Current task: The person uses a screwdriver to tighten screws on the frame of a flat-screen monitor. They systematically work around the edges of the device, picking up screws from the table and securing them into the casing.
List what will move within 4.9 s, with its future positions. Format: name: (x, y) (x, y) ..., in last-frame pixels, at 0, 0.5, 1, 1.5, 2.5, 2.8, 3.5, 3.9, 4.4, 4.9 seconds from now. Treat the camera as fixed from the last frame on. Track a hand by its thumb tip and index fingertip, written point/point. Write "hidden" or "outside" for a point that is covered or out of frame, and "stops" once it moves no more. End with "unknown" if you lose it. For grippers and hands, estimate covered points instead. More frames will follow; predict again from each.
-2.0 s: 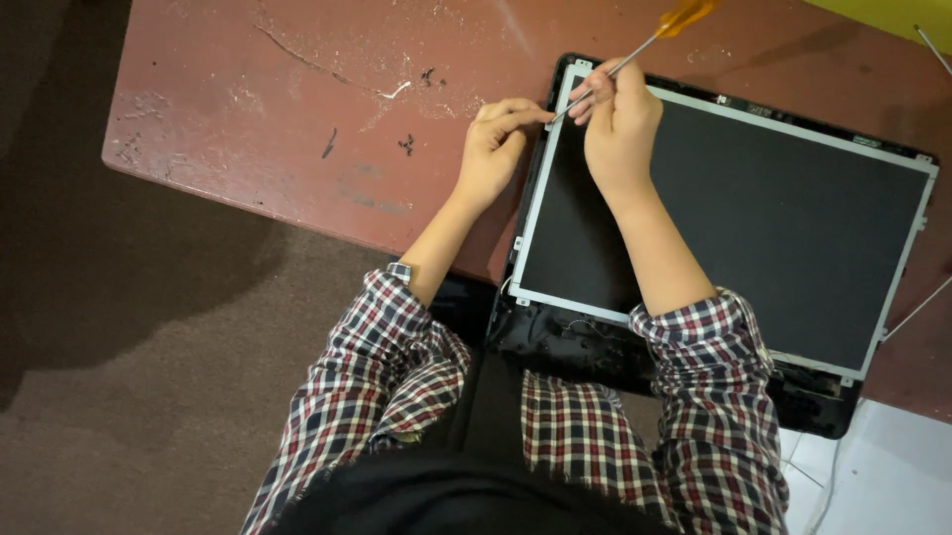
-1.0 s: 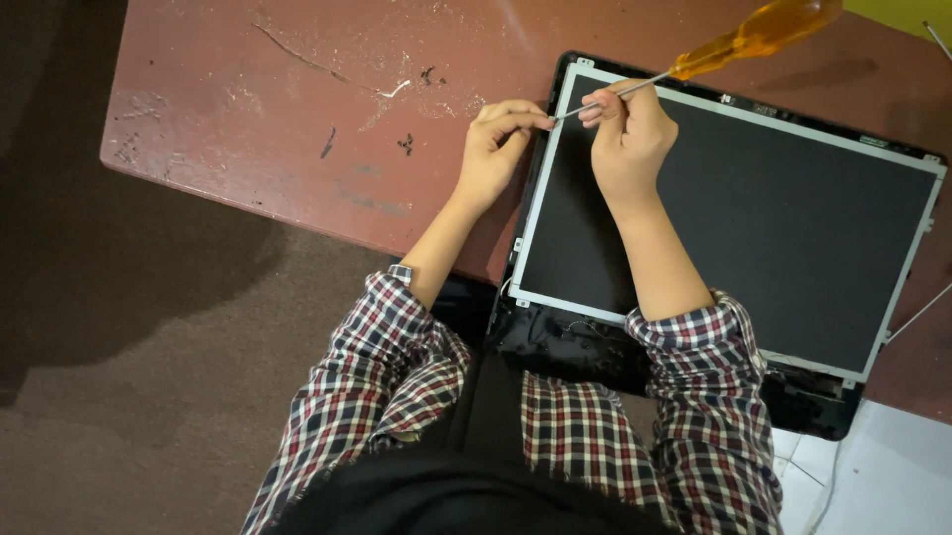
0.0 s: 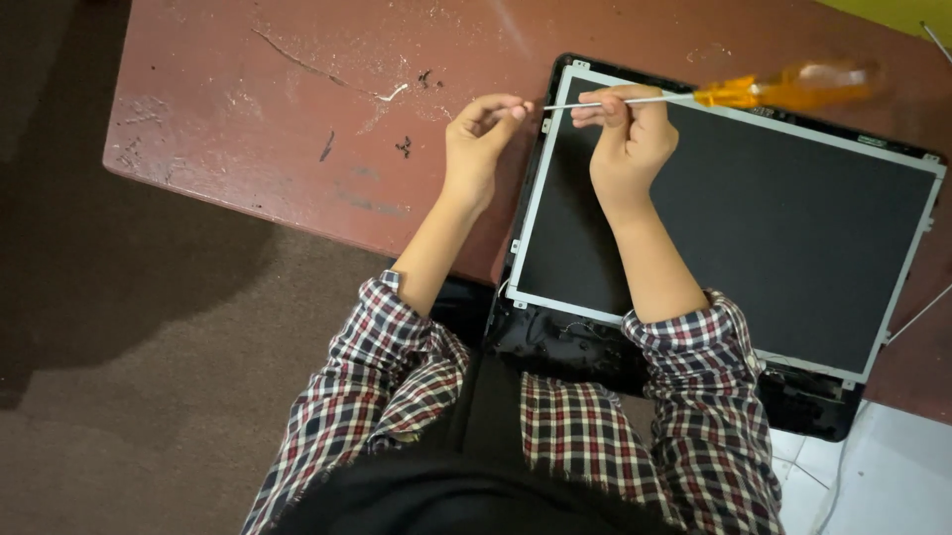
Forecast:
large orange-handled screwdriver: (696, 97) (697, 116) (698, 106) (693, 97) (693, 46) (706, 55) (647, 78) (658, 67) (661, 64) (563, 86)
left hand: (524, 112)/(519, 102) (519, 108)/(516, 102) (531, 120)/(532, 108) (535, 123)/(531, 111) (537, 133)/(533, 127) (540, 135)/(527, 100) (540, 153)/(528, 115) (540, 152)/(530, 116) (540, 152)/(529, 116) (531, 136)/(525, 102)
right hand: (616, 97)/(603, 97) (619, 111)/(601, 105) (621, 104)/(603, 100) (618, 98)/(601, 100) (562, 108)/(583, 100) (571, 101)/(588, 98) (567, 114)/(565, 111) (567, 110)/(571, 107) (564, 109)/(572, 105) (532, 108)/(556, 127)

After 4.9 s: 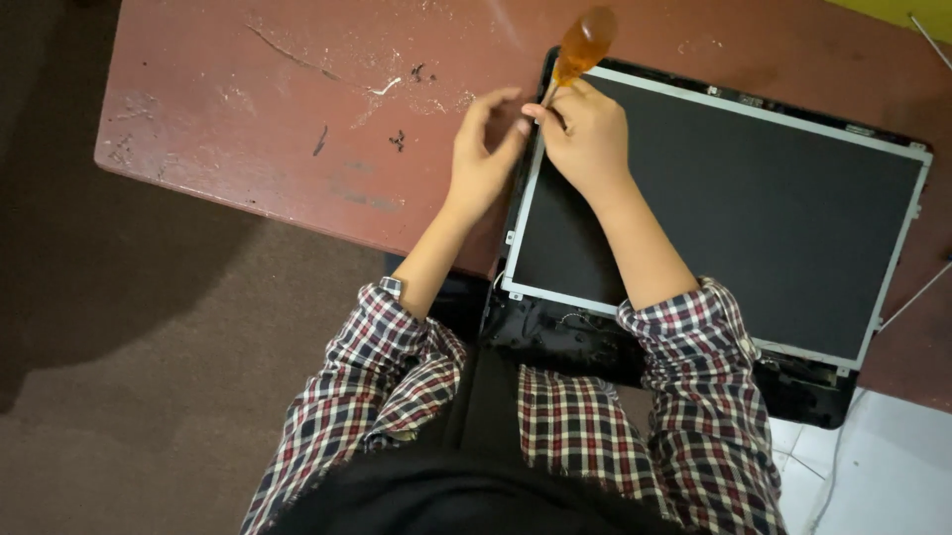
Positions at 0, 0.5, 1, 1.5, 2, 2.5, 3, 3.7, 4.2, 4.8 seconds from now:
large orange-handled screwdriver: (559, 79) (551, 69) (561, 58) (605, 56) (592, 64) (592, 65) (583, 68) (768, 105) (731, 146) (710, 295)
left hand: (528, 129)/(522, 95) (575, 77)/(570, 85) (580, 77)/(573, 72) (604, 85)/(587, 73) (580, 87)/(594, 57) (581, 86)/(595, 65) (524, 80)/(565, 50) (416, 84)/(423, 86) (438, 104)/(446, 102) (500, 173)/(509, 161)
right hand: (528, 101)/(552, 120) (563, 105)/(545, 90) (556, 96)/(551, 93) (561, 101)/(563, 82) (564, 94)/(559, 95) (561, 88)/(563, 97) (558, 98)/(559, 106) (649, 94)/(648, 113) (618, 134)/(624, 152) (612, 241)/(596, 223)

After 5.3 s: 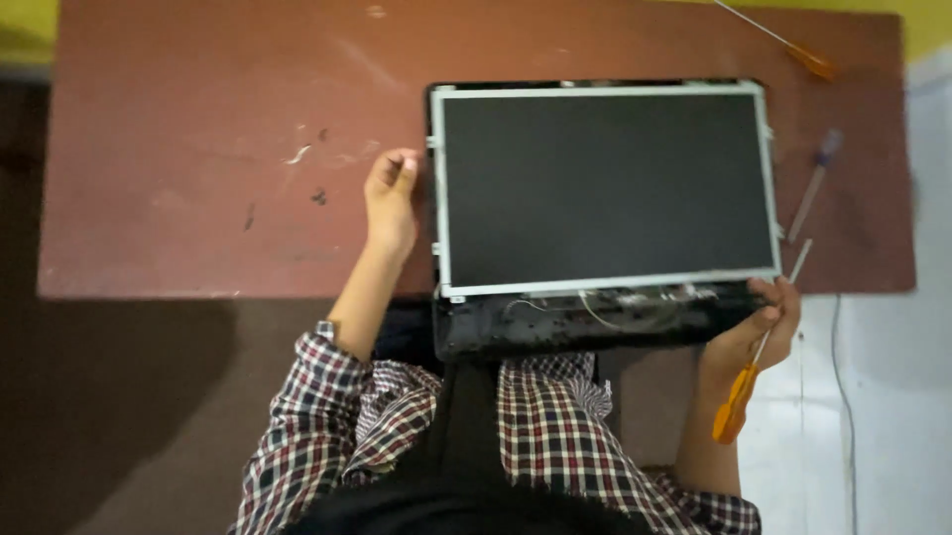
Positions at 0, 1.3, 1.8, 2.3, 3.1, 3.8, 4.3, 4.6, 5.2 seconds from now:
large orange-handled screwdriver: (751, 369) (744, 302) (640, 324) (551, 317) (535, 307) (640, 315) (637, 304) stops
flat-screen monitor: (605, 208) (629, 142) (623, 118) (620, 65) (599, 90) stops
small black screw: hidden hidden hidden (458, 214) (462, 238) (496, 247) stops
left hand: (414, 159)/(412, 156) (408, 201)/(413, 198) (373, 52)/(364, 34) (452, 215)/(450, 205) (453, 233)/(456, 229) (482, 245)/(489, 243) stops
right hand: (777, 315)/(782, 283) (781, 280)/(763, 295) (669, 296)/(675, 308) (545, 278)/(540, 269) (536, 266)/(546, 230) (603, 286)/(546, 278) (605, 279)/(553, 280) stops

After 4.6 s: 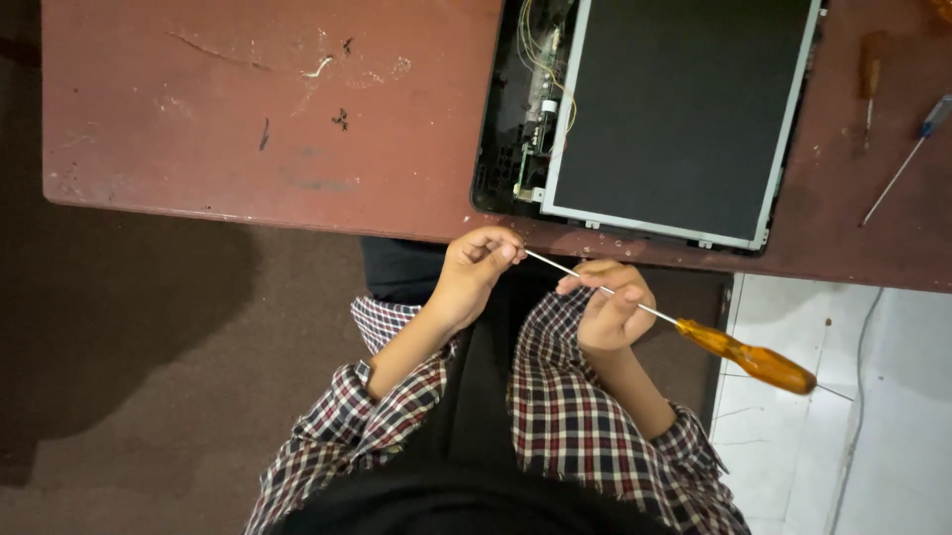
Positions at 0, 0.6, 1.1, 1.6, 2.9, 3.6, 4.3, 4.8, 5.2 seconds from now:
large orange-handled screwdriver: (678, 324) (678, 317) (741, 233) (661, 191) (638, 211) (669, 210) (669, 215) (630, 206) (586, 196)
small black screw: (522, 248) (521, 249) (568, 226) (534, 197) (543, 199) (545, 204) (547, 203) (540, 200) hidden
left hand: (514, 245)/(518, 240) (513, 245)/(517, 236) (502, 232)/(499, 210) (495, 232)/(490, 207) (534, 198)/(537, 195) (529, 198)/(534, 192) (532, 198)/(535, 198) (530, 195)/(534, 197) (547, 200)/(545, 193)
right hand: (645, 294)/(587, 286) (645, 287)/(587, 281) (696, 219)/(637, 228) (612, 177)/(582, 200) (587, 195)/(572, 208) (618, 196)/(588, 210) (614, 200)/(588, 213) (571, 193)/(574, 206) (555, 206)/(560, 201)

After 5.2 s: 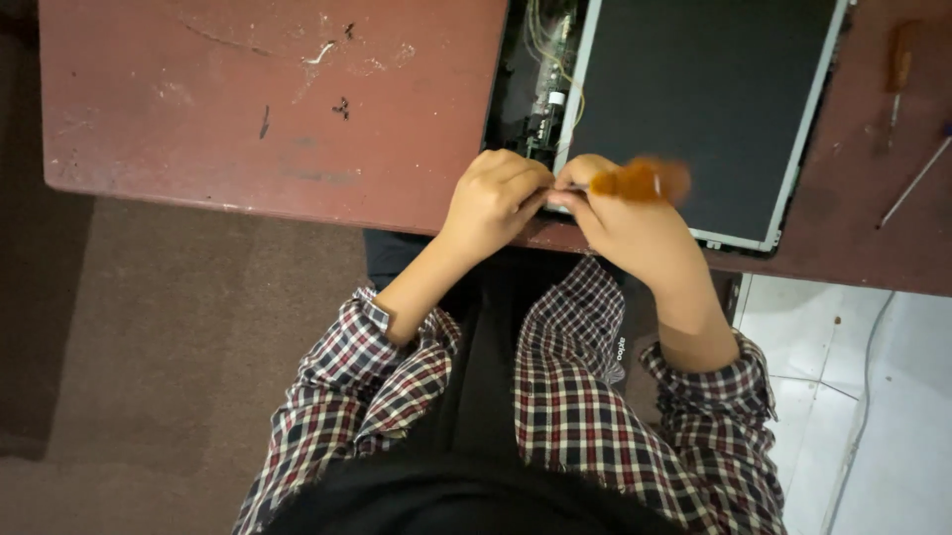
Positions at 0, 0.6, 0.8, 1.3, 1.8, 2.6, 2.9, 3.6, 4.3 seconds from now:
large orange-handled screwdriver: (595, 186) (573, 199) (578, 197) (577, 182) (561, 187) (588, 183) (604, 193) (594, 192) (627, 201)
left hand: (554, 189)/(552, 182) (560, 196)/(550, 195) (540, 187)/(544, 198) (542, 184)/(561, 187) (530, 185)/(550, 195) (539, 186)/(563, 197) (540, 186)/(573, 195) (570, 187)/(564, 208) (361, 71)/(379, 49)
right hand: (563, 195)/(567, 190) (545, 204)/(575, 206) (546, 199)/(552, 175) (567, 175)/(556, 162) (549, 197)/(555, 187) (560, 183)/(564, 190) (562, 192)/(578, 198) (557, 193)/(581, 184) (659, 183)/(703, 175)

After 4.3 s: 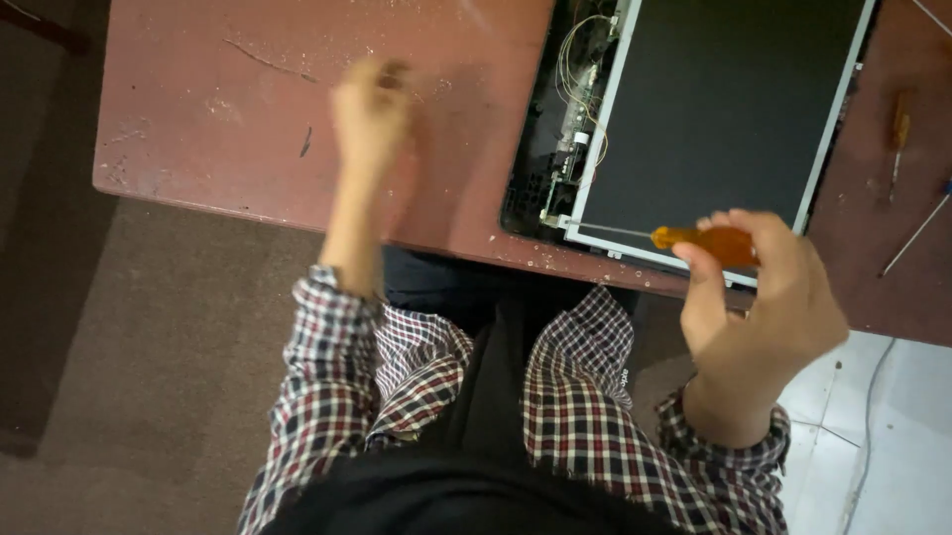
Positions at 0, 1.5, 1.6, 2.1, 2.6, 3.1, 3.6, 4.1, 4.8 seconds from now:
large orange-handled screwdriver: (654, 236) (695, 281) (694, 282) (676, 275) (684, 273) (689, 265) (698, 275) (759, 287) (744, 263)
small black screw: hidden (508, 204) (512, 207) (504, 214) (509, 214) (508, 208) (510, 214) (565, 249) (622, 256)
left hand: (405, 101)/(423, 83) (500, 209)/(498, 211) (504, 210)/(504, 211) (506, 215)/(506, 216) (506, 210)/(506, 215) (502, 206)/(506, 207) (504, 216)/(509, 214) (567, 247)/(569, 239) (589, 262)/(607, 246)
right hand: (686, 222)/(727, 218) (786, 331)/(826, 309) (783, 330)/(824, 309) (771, 318)/(805, 298) (781, 315)/(815, 292) (790, 305)/(815, 280) (714, 292)/(701, 269) (660, 261)/(635, 256) (671, 253)/(656, 259)

